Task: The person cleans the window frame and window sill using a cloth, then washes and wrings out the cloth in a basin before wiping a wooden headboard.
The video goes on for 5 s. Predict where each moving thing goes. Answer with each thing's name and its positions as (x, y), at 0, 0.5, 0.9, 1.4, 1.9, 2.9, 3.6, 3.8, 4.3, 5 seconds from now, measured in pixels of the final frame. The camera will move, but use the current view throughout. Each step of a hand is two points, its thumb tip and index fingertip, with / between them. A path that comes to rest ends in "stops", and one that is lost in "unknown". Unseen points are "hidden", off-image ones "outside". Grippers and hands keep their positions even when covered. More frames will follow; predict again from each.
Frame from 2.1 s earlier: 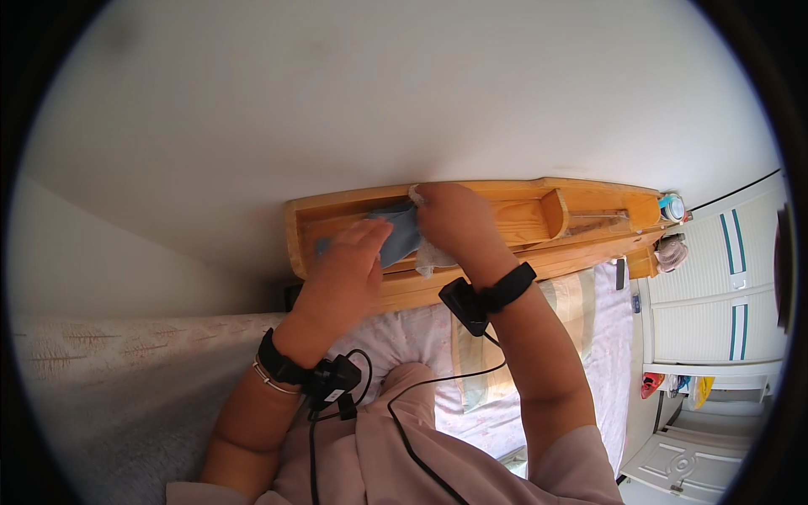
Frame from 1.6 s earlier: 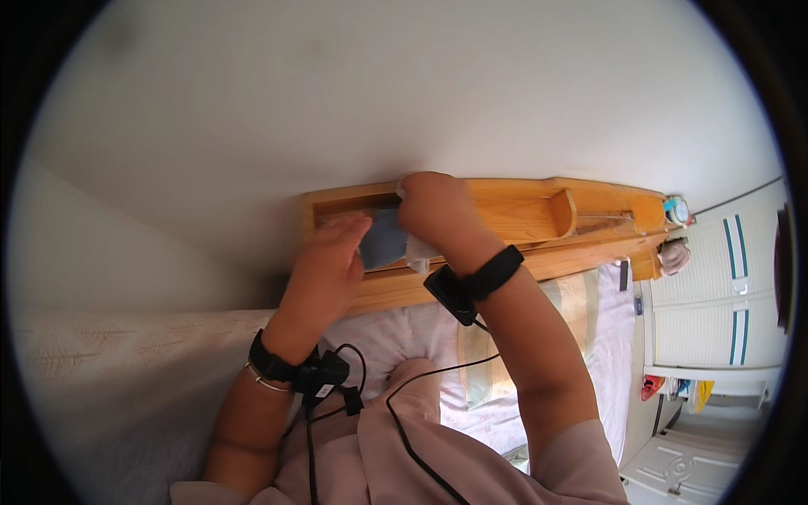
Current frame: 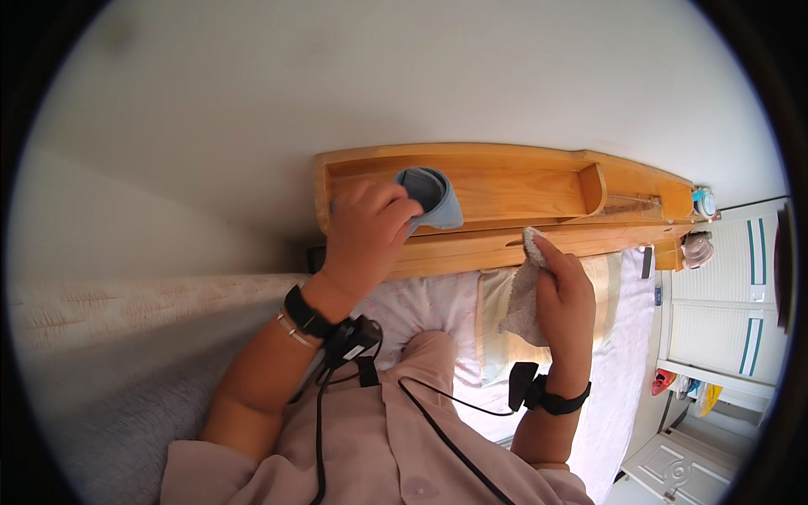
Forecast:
blue fabric band: (425, 199) (344, 238) (305, 250) (273, 261) (288, 251) (321, 256) (370, 231) (355, 236) (336, 213) (566, 185)
off-white cleaning cloth: (525, 293) (543, 207) (379, 207) (361, 231) (360, 181) (466, 194) (469, 191) (564, 197) (408, 186) (490, 252)
left hand: (404, 223)/(415, 209) (325, 252)/(318, 229) (277, 262)/(272, 242) (248, 278)/(241, 256) (267, 272)/(259, 252) (298, 267)/(292, 241) (346, 243)/(341, 214) (334, 248)/(330, 222) (316, 230)/(312, 205) (546, 192)/(556, 179)
right hand: (549, 272)/(540, 240) (548, 196)/(546, 182) (396, 220)/(388, 205) (355, 192)/(347, 183) (357, 212)/(347, 201) (476, 181)/(474, 174) (483, 192)/(481, 178) (570, 194)/(570, 185) (415, 207)/(417, 192) (514, 236)/(520, 221)

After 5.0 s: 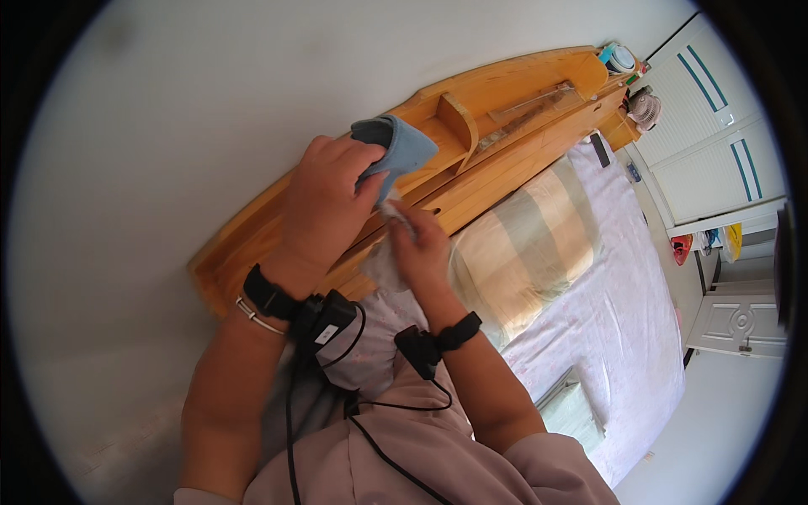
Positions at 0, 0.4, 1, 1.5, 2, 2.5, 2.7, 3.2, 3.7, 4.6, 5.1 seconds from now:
blue fabric band: (396, 149) (417, 142) (422, 148) (402, 159) stops
off-white cleaning cloth: (385, 252) (427, 199) (445, 246) (356, 283) (258, 332) (246, 318) (249, 345) (238, 340) (247, 327) (249, 292) (243, 284)
left hand: (378, 171)/(376, 152) (405, 162)/(413, 140) (413, 161)/(420, 141) (338, 275)/(342, 239) (223, 343)/(211, 320) (227, 359)/(222, 332) (217, 365)/(233, 329) (205, 324)/(188, 307) (216, 297)/(209, 290) (219, 295)/(211, 280) (211, 296)/(204, 282)
right hand: (400, 223)/(401, 204) (441, 180)/(447, 167) (459, 223)/(457, 207) (370, 241)/(350, 240) (301, 330)/(299, 300) (300, 318)/(289, 298) (285, 326)/(261, 296) (249, 334)/(246, 300) (238, 306)/(240, 294) (257, 251)/(263, 224) (258, 246)/(254, 234)

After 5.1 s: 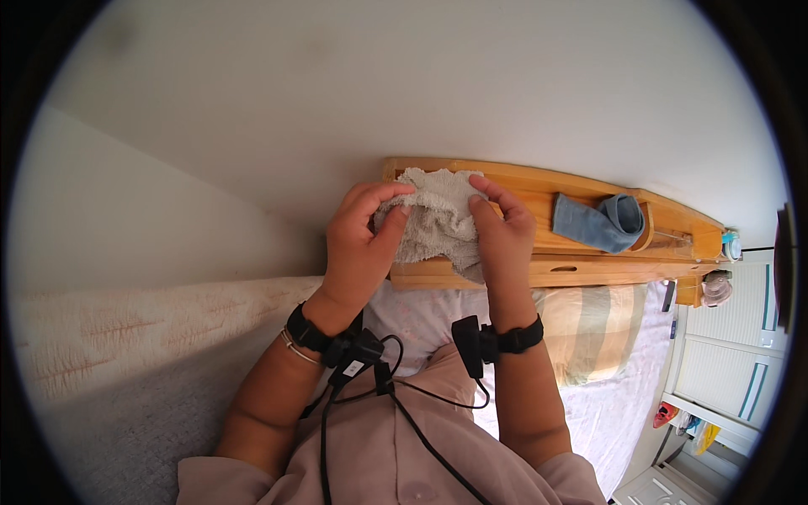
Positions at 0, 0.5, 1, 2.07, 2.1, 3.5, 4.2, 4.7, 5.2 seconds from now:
off-white cleaning cloth: (437, 220) (422, 207) (403, 207) (368, 223) (368, 226) (390, 229) (523, 222) (499, 221) (544, 221)
left hand: (401, 207)/(406, 189) (396, 198)/(401, 179) (379, 196)/(382, 179) (345, 219)/(346, 200) (345, 221)/(346, 202) (372, 231)/(376, 208) (513, 218)/(519, 200) (490, 218)/(497, 197) (537, 220)/(541, 202)
right hand: (471, 199)/(468, 184) (464, 180)/(463, 167) (446, 172)/(446, 164) (402, 199)/(398, 172) (403, 202)/(397, 175) (424, 187)/(420, 166) (555, 198)/(551, 178) (529, 188)/(527, 173) (574, 198)/(573, 179)

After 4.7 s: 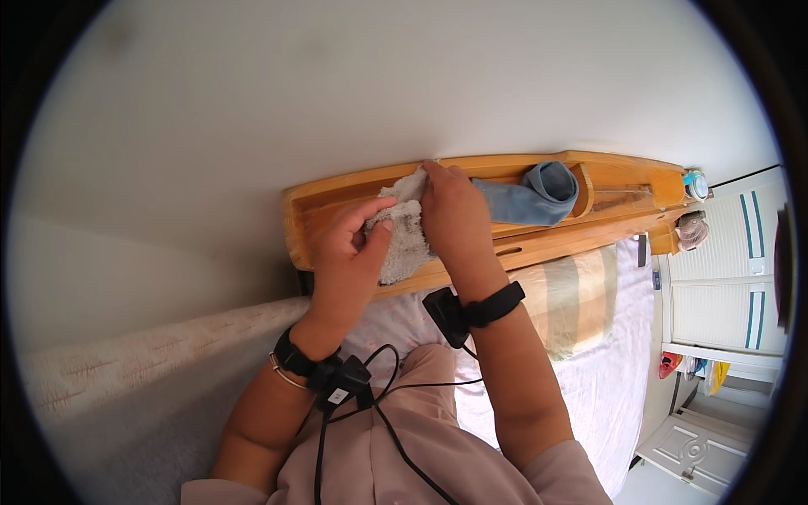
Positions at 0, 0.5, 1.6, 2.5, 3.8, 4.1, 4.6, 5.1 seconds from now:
off-white cleaning cloth: (404, 225) (456, 212) (337, 301) (334, 228) (325, 267) (334, 255) (317, 282) (305, 322)
left hand: (388, 225)/(391, 203) (444, 213)/(446, 194) (314, 287)/(310, 272) (296, 271)/(293, 252) (307, 254)/(297, 227) (306, 252)/(300, 227) (273, 265)/(276, 248) (318, 329)/(285, 284)
right hand: (433, 182)/(430, 167) (489, 180)/(484, 160) (366, 280)/(361, 265) (344, 258)/(329, 230) (334, 264)/(324, 260) (332, 221)/(324, 212) (338, 285)/(320, 278) (324, 314)/(316, 288)

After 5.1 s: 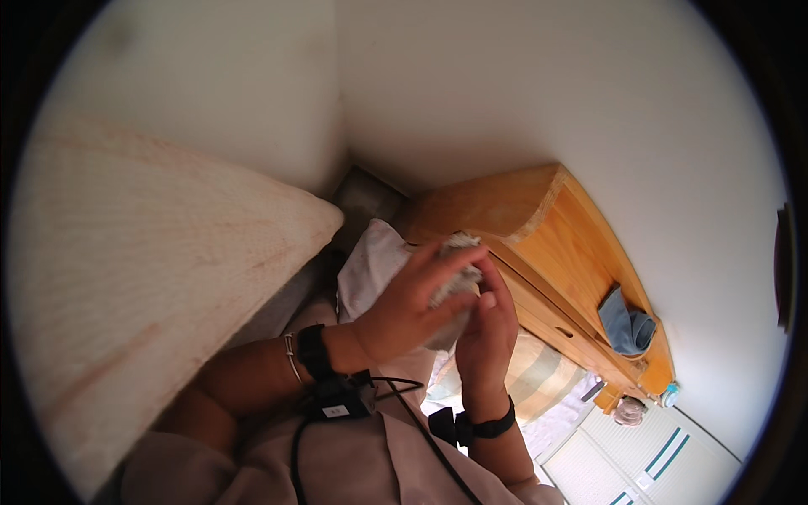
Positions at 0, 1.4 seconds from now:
off-white cleaning cloth: (457, 284) (487, 223)
left hand: (475, 307)/(479, 235) (490, 220)/(497, 200)
right hand: (487, 295)/(488, 260) (553, 266)/(549, 255)

